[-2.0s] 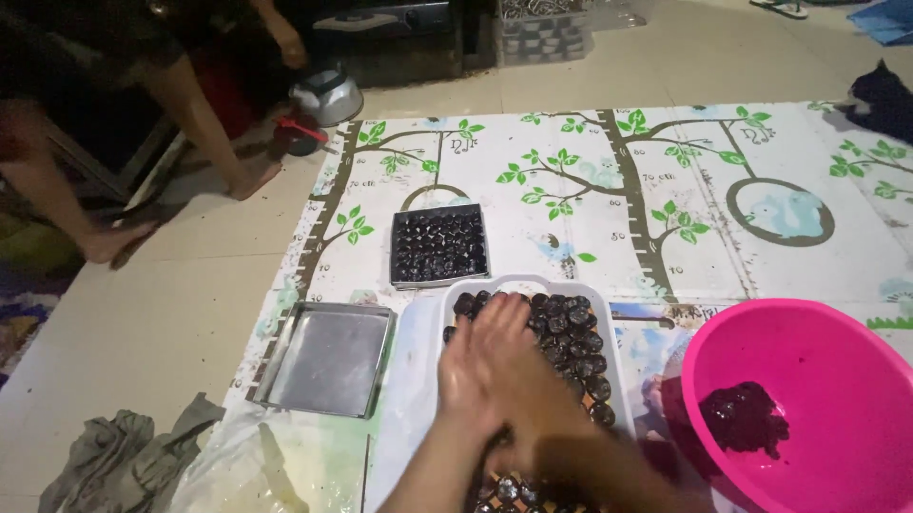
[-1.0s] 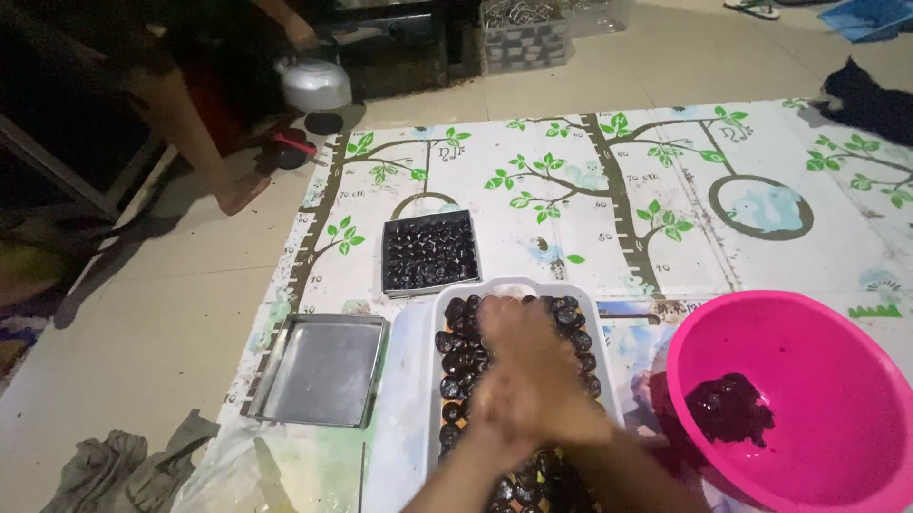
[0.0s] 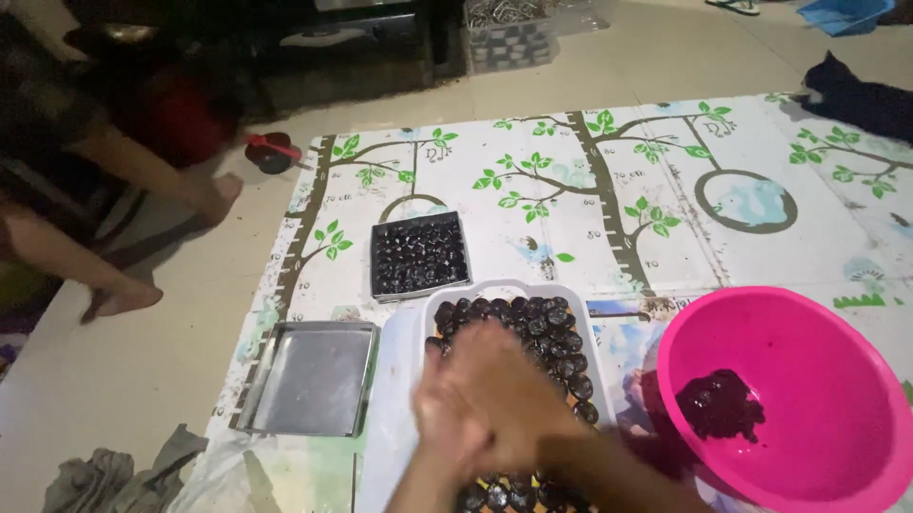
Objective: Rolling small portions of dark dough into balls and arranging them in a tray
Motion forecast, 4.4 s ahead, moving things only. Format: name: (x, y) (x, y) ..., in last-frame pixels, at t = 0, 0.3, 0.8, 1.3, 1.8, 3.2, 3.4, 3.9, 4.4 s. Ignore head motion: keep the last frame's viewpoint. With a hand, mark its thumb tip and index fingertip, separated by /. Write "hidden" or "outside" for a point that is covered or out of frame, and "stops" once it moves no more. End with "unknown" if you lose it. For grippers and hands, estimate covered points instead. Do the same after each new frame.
small dark dough ball: hidden hidden hidden (446, 432) (503, 311) (479, 303) (477, 300) hidden hidden
left hand: (446, 349)/(498, 330) (434, 344)/(479, 309) (442, 347)/(483, 322) (434, 339)/(447, 303) (489, 297)/(499, 289) (471, 294)/(480, 290) (468, 292)/(479, 288) (480, 297)/(482, 290) (475, 297)/(470, 283)
right hand: (459, 472)/(450, 350) (434, 405)/(450, 339) (450, 436)/(450, 343) (425, 438)/(410, 338) (497, 321)/(490, 291) (502, 326)/(505, 284) stops

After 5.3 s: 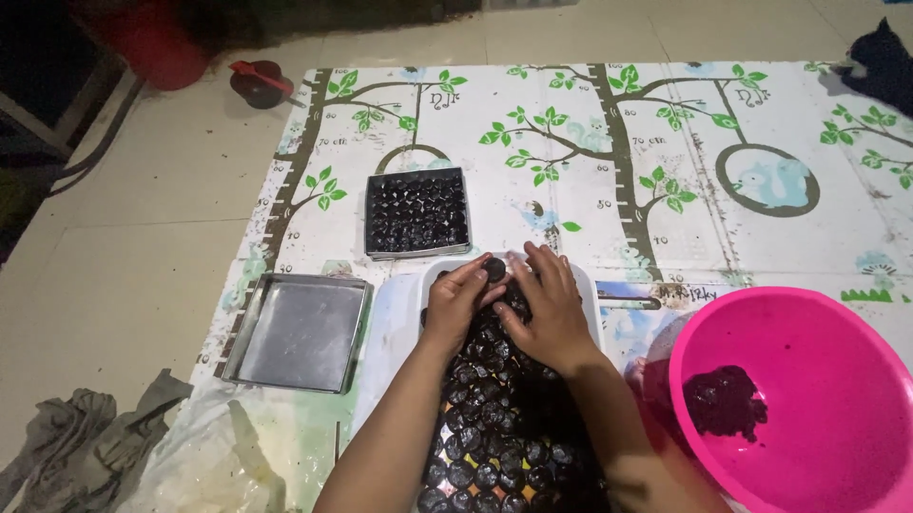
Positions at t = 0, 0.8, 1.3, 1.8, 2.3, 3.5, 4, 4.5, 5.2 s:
small dark dough ball: (494, 268) (504, 264) (513, 282) (541, 290) (495, 322) hidden hidden hidden hidden
left hand: (483, 276)/(485, 257) (492, 295)/(491, 257) (501, 292)/(497, 261) (411, 246)/(432, 226) (345, 251)/(388, 218) (414, 247)/(465, 235) (409, 246)/(459, 236) (403, 243)/(453, 231) (402, 244)/(449, 232)
right hand: (501, 307)/(504, 257) (498, 315)/(500, 259) (520, 294)/(519, 267) (520, 289)/(528, 266) (482, 327)/(478, 316) (704, 395)/(702, 357) (756, 409)/(729, 364) (748, 401)/(746, 376) (767, 402)/(750, 410)

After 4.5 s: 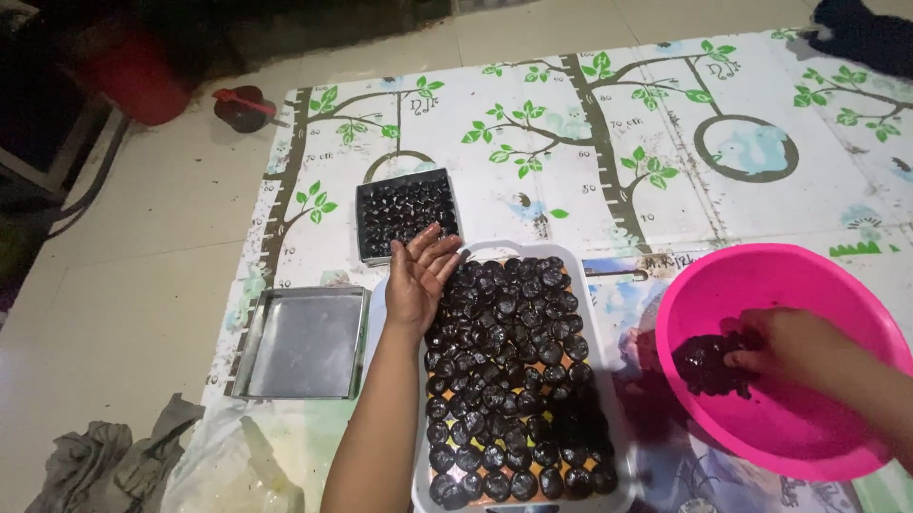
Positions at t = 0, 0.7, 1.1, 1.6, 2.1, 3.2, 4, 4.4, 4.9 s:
small dark dough portion: hidden hidden hidden (692, 343) (506, 288) (497, 281) (495, 273) stops
left hand: (390, 243)/(437, 228) (389, 244)/(433, 229) (393, 243)/(435, 228) (424, 240)/(448, 226) (472, 267)/(495, 267) (488, 275)/(492, 271) (486, 279)/(493, 270) (495, 282)/(493, 260) (495, 284)/(494, 270)
right hand: (737, 360)/(734, 337) (754, 359)/(740, 369) (769, 338)/(761, 360) (703, 374)/(681, 322) (492, 289)/(489, 268) (494, 291)/(490, 262) (507, 274)/(503, 262) (505, 280)/(495, 259) (504, 281)/(498, 261)

